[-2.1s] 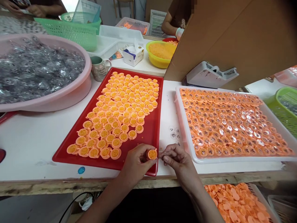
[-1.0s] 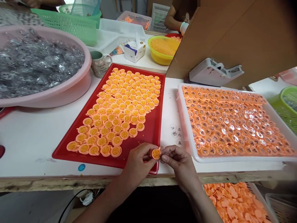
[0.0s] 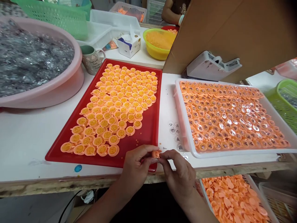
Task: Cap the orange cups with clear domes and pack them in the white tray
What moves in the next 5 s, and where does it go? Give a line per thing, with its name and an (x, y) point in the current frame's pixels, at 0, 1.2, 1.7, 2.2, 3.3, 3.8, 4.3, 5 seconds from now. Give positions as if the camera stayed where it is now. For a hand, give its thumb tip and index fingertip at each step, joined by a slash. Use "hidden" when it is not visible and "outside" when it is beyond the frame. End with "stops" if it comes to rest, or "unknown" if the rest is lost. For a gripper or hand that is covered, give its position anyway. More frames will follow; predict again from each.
orange cup with yellow filling: (156, 154) (196, 96) (186, 97) hidden hidden hidden hidden hidden
orange cup with yellow filling: (130, 130) (130, 130) (130, 128) (142, 142) (148, 145) (144, 144) (147, 146) (151, 149)
clear plastic dome: (156, 152) (196, 94) (186, 96) hidden hidden hidden hidden hidden
clear plastic dome: (186, 158) (186, 158) (186, 158) hidden (163, 145) (159, 150) (164, 151) (152, 148)
left hand: (156, 156)/(162, 153) (130, 126)/(129, 124) (128, 128)/(129, 125) (146, 144)/(142, 140) (150, 143)/(150, 141) (145, 142)/(143, 136) unknown
right hand: (163, 157)/(159, 157) (199, 87)/(197, 93) (186, 96)/(187, 100) (182, 153)/(174, 144) (166, 149)/(165, 148) (166, 152)/(164, 149) (164, 155)/(166, 150) (160, 149)/(153, 149)

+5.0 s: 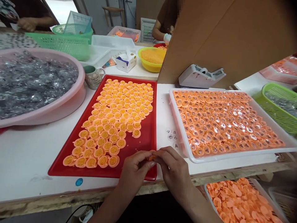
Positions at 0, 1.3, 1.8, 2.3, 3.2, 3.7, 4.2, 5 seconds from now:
orange cup with yellow filling: (151, 157) (151, 155) (199, 105) hidden hidden hidden hidden hidden
orange cup with yellow filling: (136, 133) (136, 133) (136, 133) (138, 133) (144, 152) (152, 158) (155, 161) (157, 146)
clear plastic dome: (152, 156) (150, 153) (198, 104) hidden hidden hidden hidden hidden
clear plastic dome: hidden hidden (163, 158) (163, 158) (161, 154) (158, 161) (156, 160) (157, 145)
left hand: (155, 162)/(158, 154) (151, 158)/(151, 154) (139, 133)/(134, 129) (138, 134)/(133, 133) (147, 156)/(147, 149) (156, 162)/(156, 153) (157, 165)/(161, 158) (158, 149)/(157, 145)
right hand: (159, 157)/(152, 157) (155, 159)/(151, 157) (197, 100)/(196, 104) unknown

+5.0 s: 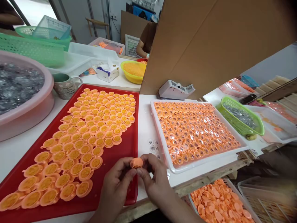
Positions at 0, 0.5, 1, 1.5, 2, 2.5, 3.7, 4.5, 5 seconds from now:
orange cup with yellow filling: (117, 140) (117, 140) (122, 145) (126, 163) (121, 175) (125, 182) (127, 177) (119, 177) (119, 177)
clear plastic dome: (168, 175) (168, 175) (168, 175) (160, 177) (150, 180) (138, 183) (139, 183) (121, 176) (120, 174)
left hand: (137, 167)/(137, 162) (112, 149)/(114, 148) (123, 145)/(120, 147) (124, 164)/(126, 163) (130, 175)/(127, 170) (140, 178)/(138, 181) (129, 182)/(130, 172) (120, 177)/(126, 173) (119, 183)/(124, 169)

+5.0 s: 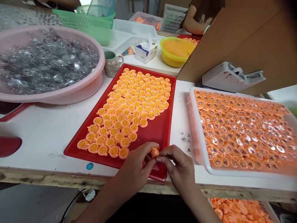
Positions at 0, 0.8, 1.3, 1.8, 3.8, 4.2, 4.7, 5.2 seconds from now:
orange cup with yellow filling: (155, 153) (157, 153) (158, 154) (158, 159) (245, 107) hidden hidden hidden
clear plastic dome: (155, 151) (157, 152) (159, 152) (159, 158) (243, 105) hidden hidden hidden
left hand: (154, 158)/(160, 148) (157, 158)/(161, 148) (160, 158)/(164, 148) (160, 159)/(164, 158) (160, 153)/(156, 148) (155, 149)/(152, 144) (157, 159)/(159, 157) (116, 151)/(117, 148)
right hand: (160, 155)/(160, 158) (163, 157)/(163, 158) (165, 156)/(164, 156) (163, 156)/(164, 158) (246, 103)/(242, 110) (219, 174)/(215, 176) (194, 170)/(189, 169) (172, 158)/(169, 162)

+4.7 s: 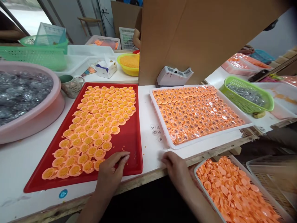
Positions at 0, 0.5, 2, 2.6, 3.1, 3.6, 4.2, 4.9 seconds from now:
orange cup with yellow filling: (98, 165) (98, 165) (117, 157) (120, 156) (125, 154) (127, 158) (131, 158) (134, 155)
clear plastic dome: hidden hidden hidden hidden (141, 143) (136, 150) (142, 148) (135, 153)
left hand: (127, 157)/(130, 155) (85, 165)/(88, 163) (118, 157)/(119, 153) (122, 157)/(122, 152) (129, 156)/(128, 151) (134, 159)/(136, 155) (136, 162)/(135, 151) (135, 160)/(138, 148)
right hand: (166, 155)/(162, 156) (145, 153)/(145, 157) (152, 137)/(148, 128) (148, 138)/(146, 140) (143, 141)/(141, 136) (136, 150)/(136, 150) (141, 147)/(141, 145) (138, 156)/(140, 157)

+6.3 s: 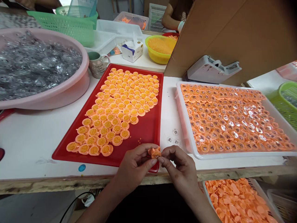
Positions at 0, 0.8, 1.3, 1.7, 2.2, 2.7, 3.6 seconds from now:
orange cup with yellow filling: (155, 152) (149, 148) (150, 149) (150, 149) (150, 149) (150, 149) (152, 151)
clear plastic dome: (157, 151) (165, 152) (162, 155) (161, 156) (162, 152) (164, 154) (153, 150)
left hand: (158, 159)/(159, 148) (150, 147)/(151, 143) (151, 146)/(152, 143) (151, 147)/(153, 143) (152, 148)/(153, 144) (151, 148)/(153, 144) (156, 158)/(160, 146)
right hand: (161, 157)/(162, 159) (167, 155)/(162, 145) (165, 154)/(164, 148) (164, 154)/(165, 149) (164, 155)/(166, 155) (167, 152)/(167, 148) (152, 153)/(157, 154)

